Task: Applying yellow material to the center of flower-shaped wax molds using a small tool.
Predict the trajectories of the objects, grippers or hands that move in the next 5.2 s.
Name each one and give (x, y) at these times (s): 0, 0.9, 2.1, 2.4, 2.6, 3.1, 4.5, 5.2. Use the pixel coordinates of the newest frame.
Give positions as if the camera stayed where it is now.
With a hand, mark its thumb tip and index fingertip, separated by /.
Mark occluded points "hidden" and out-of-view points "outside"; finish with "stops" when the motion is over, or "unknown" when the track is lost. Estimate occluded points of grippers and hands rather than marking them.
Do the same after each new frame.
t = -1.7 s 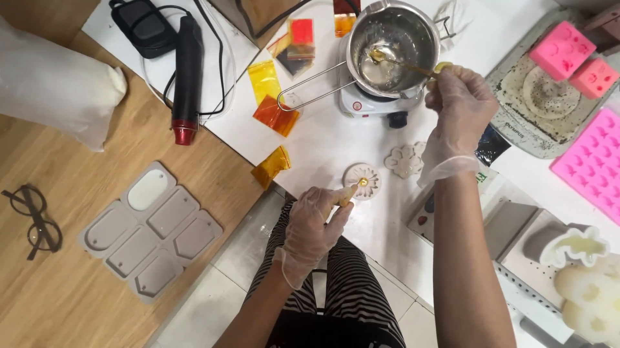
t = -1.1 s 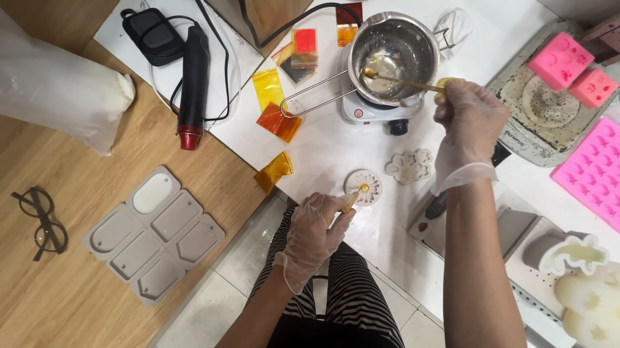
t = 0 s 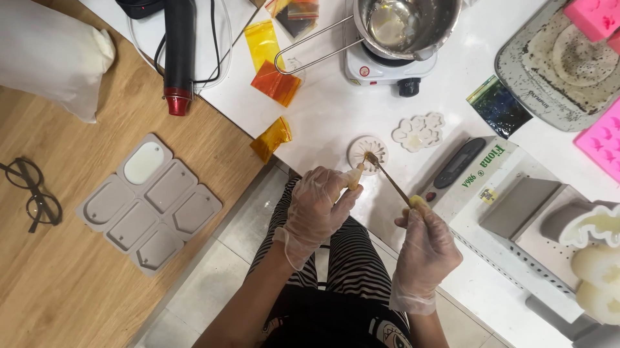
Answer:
long gold spoon: (395, 186) (413, 165) (453, 22) (452, 12) (451, 16) (440, 32) (452, 12) (447, 42)
small wooden-handled craft tool: (356, 176) (367, 174) (372, 176) (371, 177) (370, 176) (372, 176) (369, 177) (367, 178)
left hand: (357, 187)/(352, 181) (370, 189)/(369, 170) (375, 194)/(379, 174) (375, 194)/(377, 176) (373, 192)/(377, 176) (376, 190)/(375, 177) (371, 192)/(375, 173) (367, 193)/(371, 177)
right hand: (411, 213)/(416, 205) (443, 202)/(449, 194) (487, 16)/(481, 7) (481, 9)/(476, 4) (482, 20)/(469, 9) (462, 35)/(451, 18) (493, 15)/(480, 5) (502, 55)/(497, 53)

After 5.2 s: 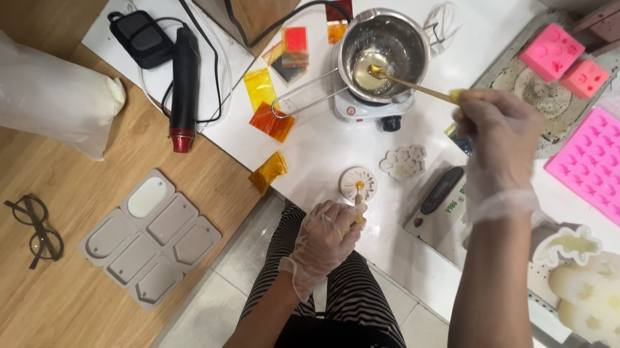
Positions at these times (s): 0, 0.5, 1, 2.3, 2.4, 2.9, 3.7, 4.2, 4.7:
long gold spoon: (420, 88) (401, 209) (388, 214) (408, 87) (408, 85) (407, 93) (385, 218) (385, 219) (424, 93)
left hand: (360, 220)/(362, 205) (359, 220)/(353, 214) (358, 222)/(353, 218) (366, 222)/(369, 205) (370, 219)/(363, 218) (366, 223)/(365, 208) (361, 225)/(355, 215) (361, 226)/(358, 212) (368, 222)/(362, 218)
right hand: (467, 98)/(463, 97) (428, 240)/(432, 234) (406, 238)/(406, 230) (438, 95)/(427, 85) (428, 88)/(419, 84) (445, 104)/(441, 101) (405, 245)/(403, 236) (403, 241)/(402, 238) (450, 107)/(443, 97)

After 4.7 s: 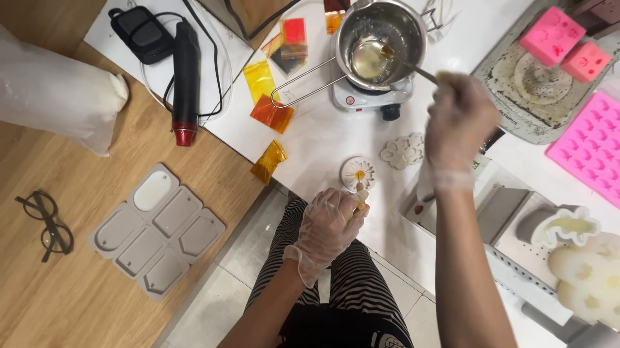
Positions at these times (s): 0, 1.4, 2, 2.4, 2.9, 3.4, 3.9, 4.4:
long gold spoon: (420, 72) (393, 204) (388, 200) (385, 200) (397, 194) (420, 67) (427, 46) (415, 66)
left hand: (368, 203)/(361, 199) (358, 206)/(358, 192) (359, 206)/(357, 196) (359, 208)/(360, 193) (363, 204)/(361, 200) (363, 207)/(366, 190) (362, 204)/(366, 187) (363, 204)/(366, 185)
right hand: (447, 85)/(440, 74) (410, 228)/(411, 217) (404, 224)/(405, 220) (402, 218)/(403, 220) (417, 213)/(411, 212) (446, 78)/(438, 66) (454, 47)/(440, 39) (442, 71)/(467, 27)

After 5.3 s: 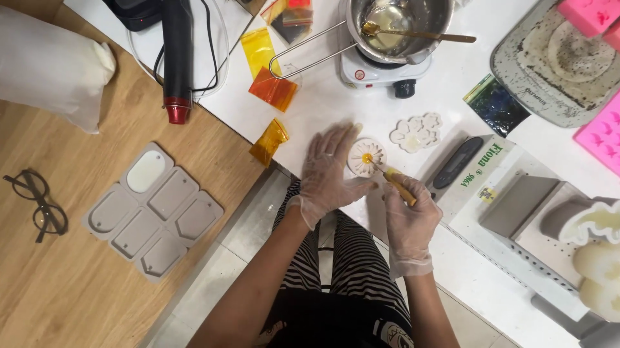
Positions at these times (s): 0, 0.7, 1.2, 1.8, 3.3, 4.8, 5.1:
small wooden-handled craft tool: (392, 180) (392, 172) (390, 174) (392, 172) (388, 175) (400, 163) (399, 162)
left hand: (373, 186)/(359, 125) (372, 176)/(365, 126) (372, 176)/(364, 125) (374, 175)/(364, 126) (379, 173)/(362, 124) (373, 171)/(362, 120) (373, 169)/(362, 120)
right hand: (383, 185)/(390, 176) (384, 179)/(390, 168) (383, 177)/(386, 167) (386, 175)/(388, 168) (385, 175)/(383, 168) (392, 161)/(390, 156) (390, 164)/(387, 158)

